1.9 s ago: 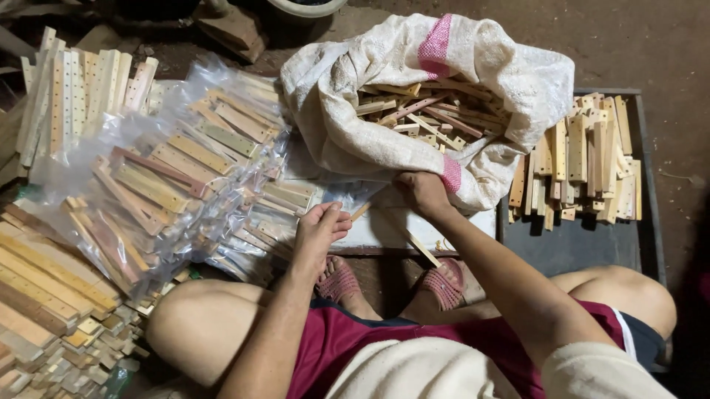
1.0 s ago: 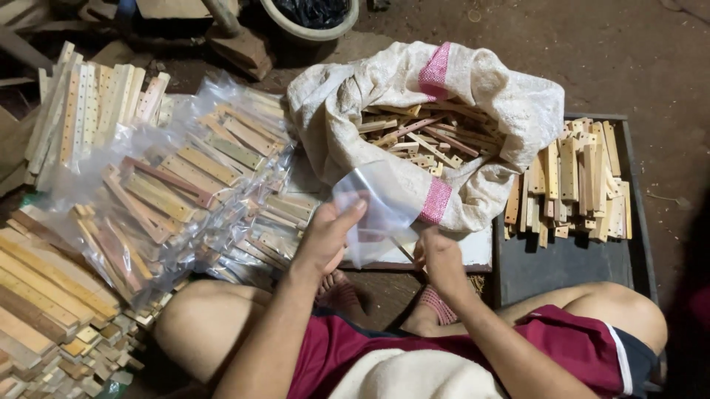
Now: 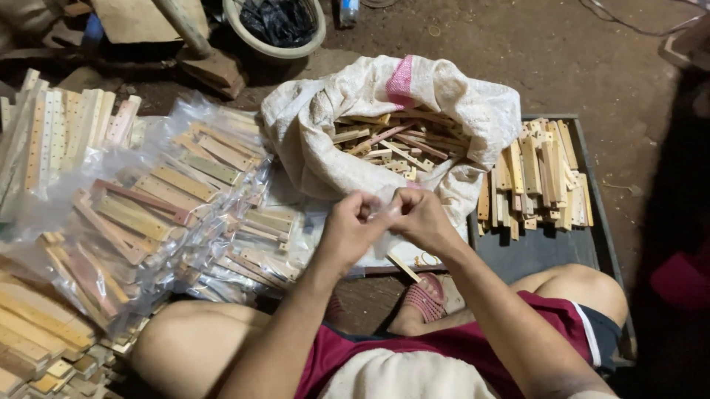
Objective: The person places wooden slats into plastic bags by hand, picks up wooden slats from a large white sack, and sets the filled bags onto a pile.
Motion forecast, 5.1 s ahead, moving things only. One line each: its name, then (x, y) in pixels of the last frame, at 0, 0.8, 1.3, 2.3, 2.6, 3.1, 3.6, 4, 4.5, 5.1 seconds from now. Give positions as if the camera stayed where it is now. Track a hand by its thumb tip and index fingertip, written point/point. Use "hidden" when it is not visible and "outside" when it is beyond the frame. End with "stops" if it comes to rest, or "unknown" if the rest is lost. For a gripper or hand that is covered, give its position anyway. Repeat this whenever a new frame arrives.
clear plastic bag: (379, 215) (422, 200) (437, 198) (491, 193) (473, 189) (480, 190) (477, 190) (472, 190) (468, 200) (421, 202)
pale wooden slat: hidden (535, 154) (535, 162) (501, 204) (494, 182) (510, 184) (496, 181) hidden hidden hidden
pale wooden slat: hidden hidden hidden hidden hidden (551, 164) (553, 164) (554, 147) (467, 211) hidden
left hand: (394, 212)/(382, 208) (398, 201)/(400, 200) (429, 186)/(427, 184) (492, 179)/(493, 179) (459, 175)/(462, 173) (468, 174)/(470, 175) (459, 176)/(460, 176) (458, 174)/(460, 173) (462, 186)/(464, 185) (443, 206)/(408, 187)
right hand: (372, 225)/(388, 218) (435, 204)/(441, 198) (513, 186)/(521, 188) (482, 214)/(485, 217) (539, 158)/(537, 172) (528, 188)/(532, 190) (523, 185)/(532, 184) (593, 166)/(591, 166) (473, 212)/(474, 215) (429, 179)/(436, 199)

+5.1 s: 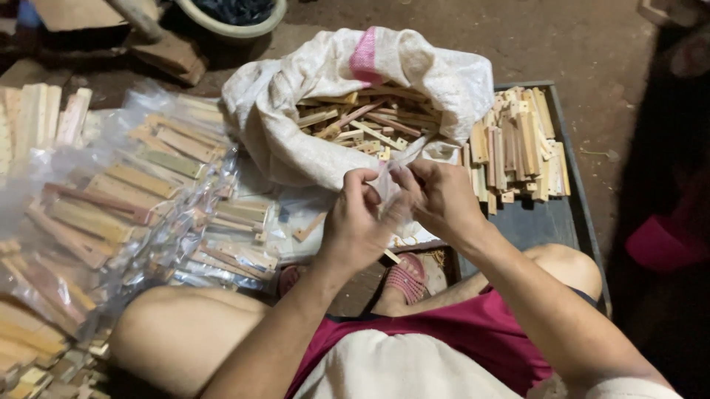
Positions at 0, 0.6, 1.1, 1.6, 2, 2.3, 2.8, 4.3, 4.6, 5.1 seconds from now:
clear plastic bag: (388, 194) (335, 210) (318, 205) (315, 212) (322, 205) (320, 192) (323, 189) (333, 192) (332, 187) (342, 202)
brown notched wooden slat: hidden hidden hidden hidden hidden (417, 126) (422, 71) (330, 197) (330, 193) hidden
thin notched wooden slat: hidden hidden hidden hidden hidden hidden hidden hidden (403, 123) (408, 184)
left hand: (408, 199)/(375, 179) (348, 196)/(326, 182) (349, 201)/(314, 177) (313, 221)/(313, 207) (298, 194)/(303, 190) (300, 187)/(305, 182) (300, 179)/(305, 174) (311, 183)/(317, 172) (311, 179)/(316, 169) (327, 187)/(330, 175)
right hand: (397, 170)/(405, 190) (329, 168)/(328, 197) (315, 184)/(307, 188) (310, 196)/(305, 186) (378, 130)/(378, 136) (422, 133)/(421, 128) (416, 100)/(404, 93) (418, 160)/(416, 145) (422, 131)/(426, 127) (482, 155)/(477, 166)

